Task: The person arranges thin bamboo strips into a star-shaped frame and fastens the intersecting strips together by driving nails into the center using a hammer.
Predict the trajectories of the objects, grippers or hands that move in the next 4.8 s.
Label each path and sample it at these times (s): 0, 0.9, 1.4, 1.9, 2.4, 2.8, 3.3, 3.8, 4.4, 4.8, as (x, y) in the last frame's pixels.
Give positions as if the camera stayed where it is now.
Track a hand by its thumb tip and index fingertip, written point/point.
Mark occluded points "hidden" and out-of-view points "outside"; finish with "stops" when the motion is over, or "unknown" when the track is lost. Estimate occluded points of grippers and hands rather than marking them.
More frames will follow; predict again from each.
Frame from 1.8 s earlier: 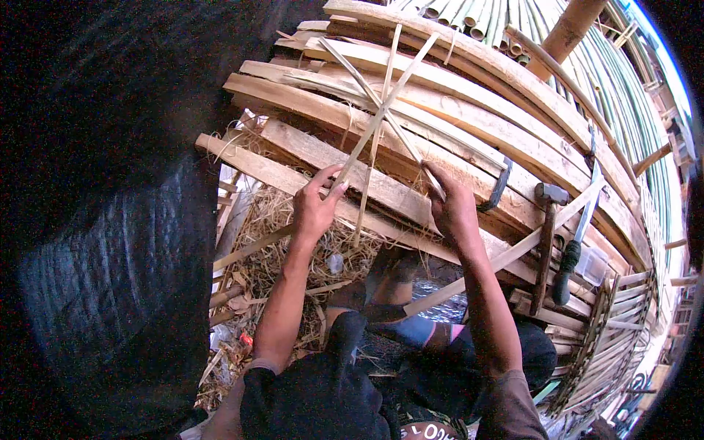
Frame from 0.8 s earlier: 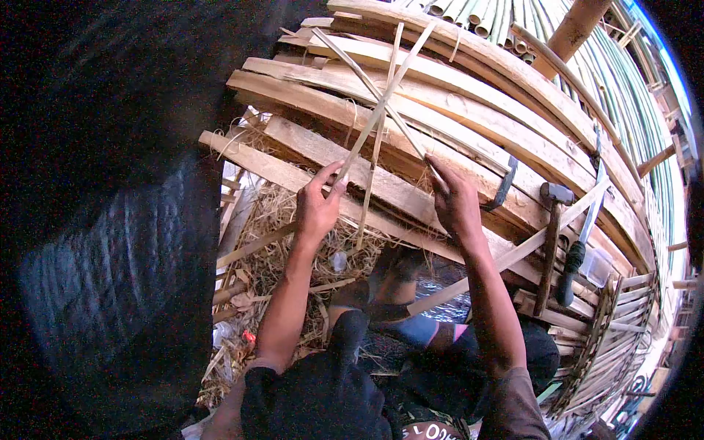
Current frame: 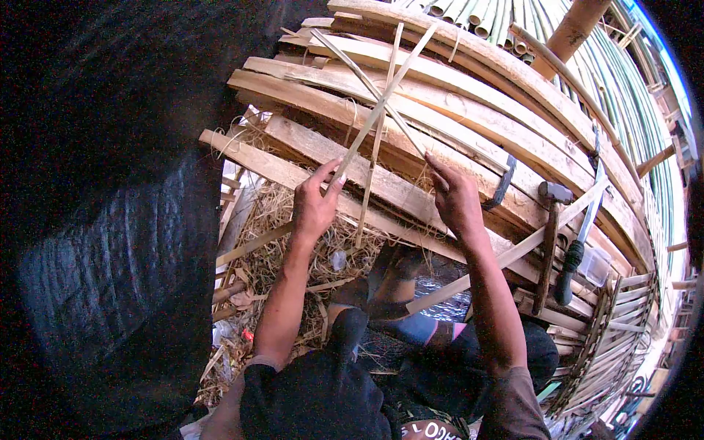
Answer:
left hand: (342, 181)/(338, 162) (303, 146)/(316, 127) (349, 126)/(348, 96) (402, 121)/(376, 83) stops
right hand: (435, 179)/(427, 153) (434, 177)/(427, 156) (434, 180)/(425, 157) (437, 182)/(426, 157) (432, 182)/(424, 157) (428, 189)/(428, 159) (492, 281)/(509, 266) (473, 286)/(497, 268) (531, 281)/(551, 273) (543, 259)/(559, 242)

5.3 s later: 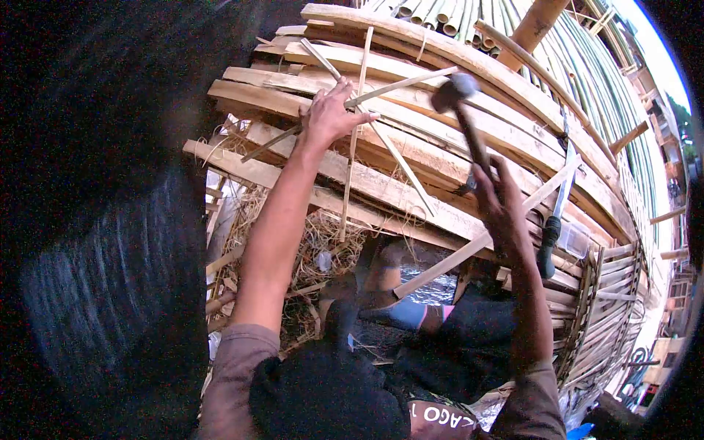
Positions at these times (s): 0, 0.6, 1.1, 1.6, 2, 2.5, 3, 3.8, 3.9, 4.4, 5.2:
thin bamboo strip: (350, 104) (348, 103) (347, 103) (347, 103) (348, 102) (337, 97) (307, 107) (341, 106) (335, 102) (341, 109) (267, 9)
thin bamboo strip: (371, 122) (371, 121) (370, 121) (374, 122) (374, 121) (352, 132) (318, 134) (354, 130) (348, 129) (355, 137) (331, 89)
thin bamboo strip: (354, 133) (354, 133) (354, 133) (354, 133) (354, 133) (354, 133) (354, 133) (354, 133) (354, 133) (354, 133) (483, 62)
hammer with wooden handle: (472, 137) (390, 109) (387, 112) (393, 104) (396, 107) (435, 137) (436, 148) (493, 204) (508, 187) (511, 163) (522, 178)
left hand: (376, 120)/(350, 83) (371, 121)/(352, 86) (377, 120)/(355, 91) (372, 116)/(355, 93) (375, 122)/(353, 87) (354, 115)/(324, 83) (318, 127)/(288, 92) (357, 129)/(325, 89) (349, 126)/(316, 87) (355, 132)/(318, 94) (277, 31)/(250, 17)
right hand: (476, 170)/(478, 164) (399, 133)/(405, 126) (394, 132)/(400, 125) (398, 129)/(404, 122) (402, 134)/(409, 126) (436, 160)/(441, 154) (438, 173)/(443, 162) (488, 228)/(501, 215) (503, 213)/(516, 200) (506, 180)/(521, 162) (493, 99)/(495, 91)

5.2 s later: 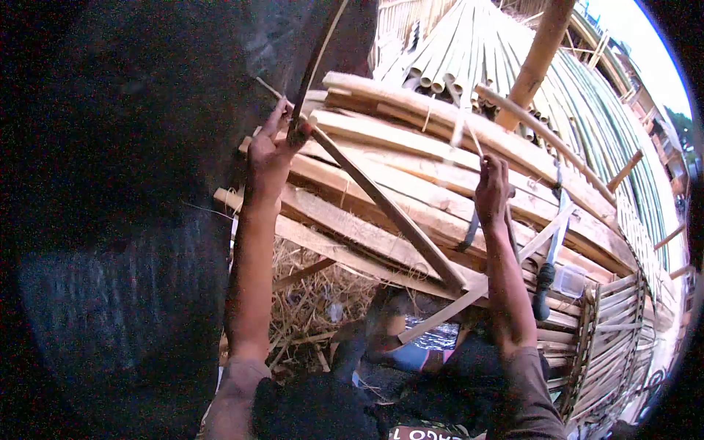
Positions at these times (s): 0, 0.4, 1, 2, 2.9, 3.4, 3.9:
thin bamboo strip: (301, 97) (440, 82) (407, 179) (406, 185) stops
thin bamboo strip: (350, 167) (476, 127) (413, 184) (416, 204) stops
thin bamboo strip: (473, 134) (484, 152) (401, 184) (399, 210) stops
left hand: (311, 122)/(286, 98) (470, 118)/(409, 58) (422, 196)/(406, 153) (416, 196)/(405, 175) stops
right hand: (484, 165)/(485, 158) (449, 180)/(449, 176) (382, 219)/(381, 218) (390, 236)/(394, 232) (386, 271)/(406, 254) (503, 258)/(520, 239) (501, 254)/(511, 241)

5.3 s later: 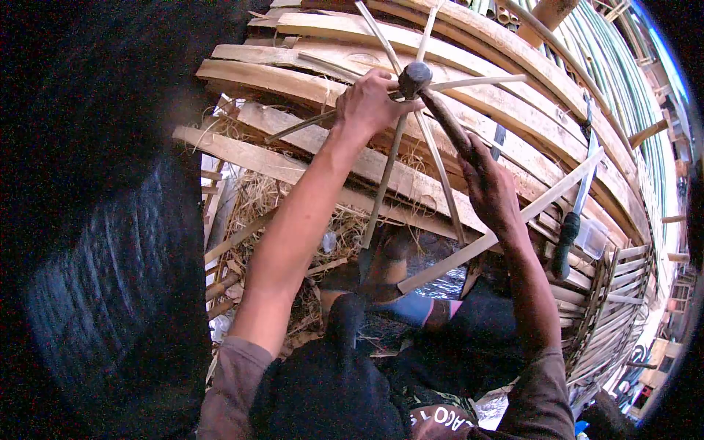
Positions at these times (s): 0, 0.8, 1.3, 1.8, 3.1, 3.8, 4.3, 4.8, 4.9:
thin bamboo strip: (396, 95) (397, 94) (400, 93) (399, 93) (413, 83) (401, 71) (414, 88) stops
thin bamboo strip: (420, 118) (423, 115) (424, 117) (425, 118) (412, 135) (406, 121) (413, 117) (411, 126) (408, 127)
thin bamboo strip: (400, 125) (400, 127) (400, 128) (399, 128) (413, 116) stops
hammer with wooden handle: (445, 119) (454, 108) (456, 116) (459, 110) (513, 183) (510, 184) stops
left hand: (421, 106)/(400, 95) (426, 112)/(402, 88) (424, 113)/(405, 85) (424, 115)/(405, 82) (404, 91)/(405, 75) (394, 80)/(393, 65) (402, 96)/(408, 84) (409, 104)/(409, 82) (412, 106)/(408, 82)
right hand: (466, 163)/(470, 133) (474, 156)/(478, 126) (471, 162)/(474, 131) (474, 157)/(480, 128) (498, 223)/(506, 204) (495, 220)/(504, 203) stops

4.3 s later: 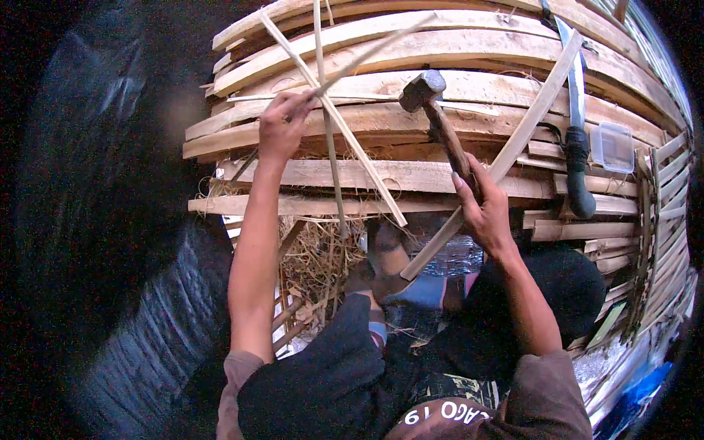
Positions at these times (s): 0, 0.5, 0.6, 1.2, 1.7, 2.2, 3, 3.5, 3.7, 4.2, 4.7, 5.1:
thin bamboo strip: (320, 90) (321, 88) (325, 87) (328, 86) (330, 81) (337, 61) (338, 72) (336, 67) (338, 67) (349, 75) (364, 53) (417, 51)
thin bamboo strip: (334, 114) (337, 124) (336, 126) (343, 118) (358, 109) (373, 85) (366, 97) (366, 91) (366, 93) (364, 94) (371, 71) (414, 72)
thin bamboo strip: (327, 113) (327, 113) (327, 113) (327, 113) (327, 113) (332, 88) (333, 93) (331, 87) (334, 86) (339, 85) (351, 57) (407, 40)
thin bamboo strip: (361, 99) (361, 99) (361, 99) (361, 99) (361, 99) (366, 74) (363, 74) (365, 73) (363, 74) (369, 80) (378, 67) (418, 67)
hammer with wooden handle: (444, 132) (443, 133) (443, 133) (443, 132) (444, 132) (478, 130) (476, 129) (475, 127) (474, 128) (490, 143) (514, 157) (646, 163)
wide flat bamboo slat: (505, 159) (505, 159) (505, 159) (505, 159) (505, 159) (505, 159) (505, 159) (505, 159) (505, 159) (507, 158) (511, 162) (604, 208)
left hand: (312, 104)/(312, 90) (322, 107)/(315, 87) (325, 107)/(315, 87) (332, 98)/(319, 83) (331, 97)/(319, 81) (341, 75)/(330, 63) (339, 88)/(332, 67) (340, 78)/(339, 56) (338, 83)/(336, 59) (347, 88)/(346, 63) (356, 63)/(361, 40) (404, 58)/(417, 36)
right hand: (458, 179)/(463, 154) (457, 180)/(463, 154) (457, 180)/(463, 154) (456, 179)/(462, 154) (458, 177)/(462, 156) (483, 166)/(476, 153) (482, 167)/(476, 152) (481, 166)/(476, 151) (479, 169)/(477, 153) (463, 197)/(492, 168) (469, 204)/(510, 182) (596, 231)/(645, 200)

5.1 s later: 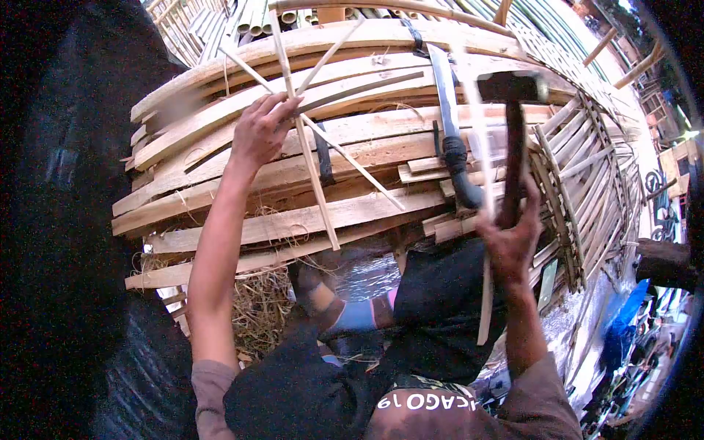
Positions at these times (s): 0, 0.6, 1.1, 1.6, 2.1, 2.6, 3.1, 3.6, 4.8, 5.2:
thin bamboo strip: (301, 110) (327, 113) (325, 105) (328, 112) (328, 111) (324, 109) (324, 111) (319, 114) stops
thin bamboo strip: (300, 129) (336, 131) (333, 126) (334, 133) (335, 132) (334, 132) (335, 131) (334, 133) stops
thin bamboo strip: (292, 103) (325, 114) (323, 107) (326, 116) stops
thin bamboo strip: (307, 121) (343, 124) (340, 124) (344, 128) (344, 131) (344, 128) (343, 127) (335, 124) (330, 129) (330, 129)
hammer with wooden handle: (514, 141) (510, 152) (494, 150) (422, 171) (425, 184) (423, 184) (419, 184) (370, 126) (358, 128) (353, 122)
wide flat bamboo slat: (487, 192) (531, 168) (527, 157) stops
left hand: (291, 119)/(300, 97) (324, 119)/(330, 99) (319, 114)/(326, 99) (318, 121)/(328, 106) (318, 123)/(329, 111) (313, 120)/(324, 105) (317, 121)/(327, 105) (333, 130)/(326, 103) (293, 113)/(291, 92) (292, 112)/(288, 89)
right hand: (483, 212)/(521, 170) (528, 182)/(529, 161) (496, 196)/(513, 170) (426, 215)/(440, 192) (427, 225)/(439, 203) (426, 223)/(438, 202) (423, 225)/(435, 202) (385, 171)/(393, 136) (375, 166)/(378, 136) (371, 159)/(373, 126)

